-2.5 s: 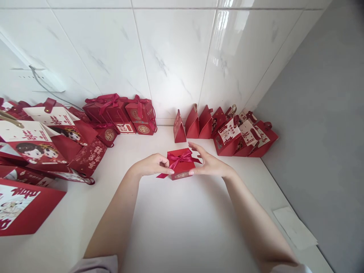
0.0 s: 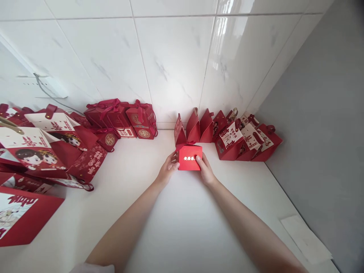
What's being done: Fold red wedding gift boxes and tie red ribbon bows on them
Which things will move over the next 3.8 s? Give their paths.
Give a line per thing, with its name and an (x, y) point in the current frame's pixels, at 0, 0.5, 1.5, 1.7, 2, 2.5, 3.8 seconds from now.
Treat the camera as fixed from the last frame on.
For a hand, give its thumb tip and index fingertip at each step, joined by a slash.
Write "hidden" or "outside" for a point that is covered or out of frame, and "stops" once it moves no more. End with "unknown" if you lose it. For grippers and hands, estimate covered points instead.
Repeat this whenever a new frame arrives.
small red gift box with ribbon bow: (189, 158) (183, 156) (181, 157) (182, 156) (185, 154) (187, 156) (178, 164)
left hand: (178, 162)/(176, 151) (174, 159)/(179, 153) (167, 154)/(185, 162) (168, 155)/(185, 163) (171, 158)/(182, 157) (175, 163)/(176, 151) (163, 154)/(167, 150)
right hand: (198, 156)/(194, 149) (197, 158)/(191, 150) (197, 157)/(194, 147) (198, 156)/(194, 147) (203, 154)/(188, 152) (198, 159)/(192, 149) (205, 153)/(197, 153)

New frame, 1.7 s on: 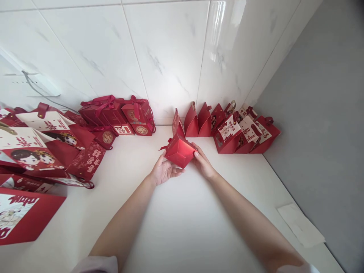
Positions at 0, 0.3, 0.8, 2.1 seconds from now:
small red gift box with ribbon bow: (180, 152) (183, 149) (185, 151) (177, 160)
left hand: (166, 150)/(184, 158) (169, 153)/(180, 153) (173, 158)/(174, 147) (161, 151)/(165, 146)
right hand: (196, 151)/(192, 142) (201, 148)/(186, 147) (196, 154)/(190, 144) (203, 147)/(195, 148)

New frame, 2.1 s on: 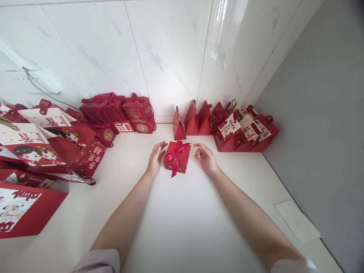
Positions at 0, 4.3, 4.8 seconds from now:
right hand: (203, 145)/(195, 146) (191, 155)/(190, 158) (191, 156)/(189, 160)

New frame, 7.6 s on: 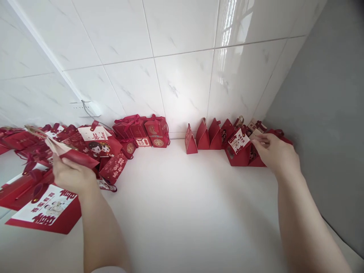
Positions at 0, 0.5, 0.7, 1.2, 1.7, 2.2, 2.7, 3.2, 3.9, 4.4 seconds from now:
cartoon couple gift box with gold handle: (140, 158) (187, 159) (187, 163) (190, 162) (189, 164) (190, 160) (190, 159) (191, 162) (192, 163) (195, 161)
right hand: (255, 142)/(258, 137) (198, 163)/(196, 155) (196, 168)/(196, 159) (198, 166)/(198, 160) (200, 167)/(199, 160) (203, 170)/(202, 170) (203, 166)/(202, 167) (197, 174)/(195, 164) (201, 166)/(196, 167) unknown

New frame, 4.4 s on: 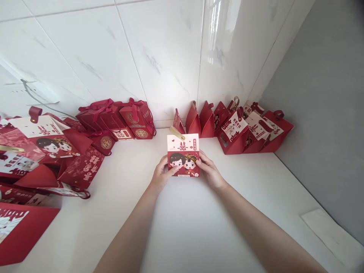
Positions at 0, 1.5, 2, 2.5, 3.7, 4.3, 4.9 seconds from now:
cartoon couple gift box with gold handle: (184, 155) (179, 154) (179, 156) (179, 155) (177, 157) (170, 158) (170, 158)

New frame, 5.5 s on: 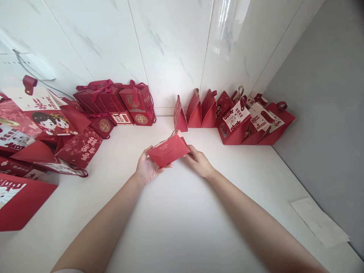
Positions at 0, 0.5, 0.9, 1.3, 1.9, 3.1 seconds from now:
cartoon couple gift box with gold handle: (168, 149) (167, 150) (163, 138) (166, 142) (173, 140) (181, 161)
left hand: (154, 146)/(167, 148) (162, 163)/(167, 152) (153, 152)/(159, 151) (152, 147)/(160, 144) (158, 147)/(168, 144) (180, 174)/(178, 155)
right hand: (184, 154)/(181, 150) (187, 153)/(182, 157) (185, 152)/(183, 158) (188, 150)/(185, 159) (187, 153)/(190, 162) (198, 147)/(193, 144)

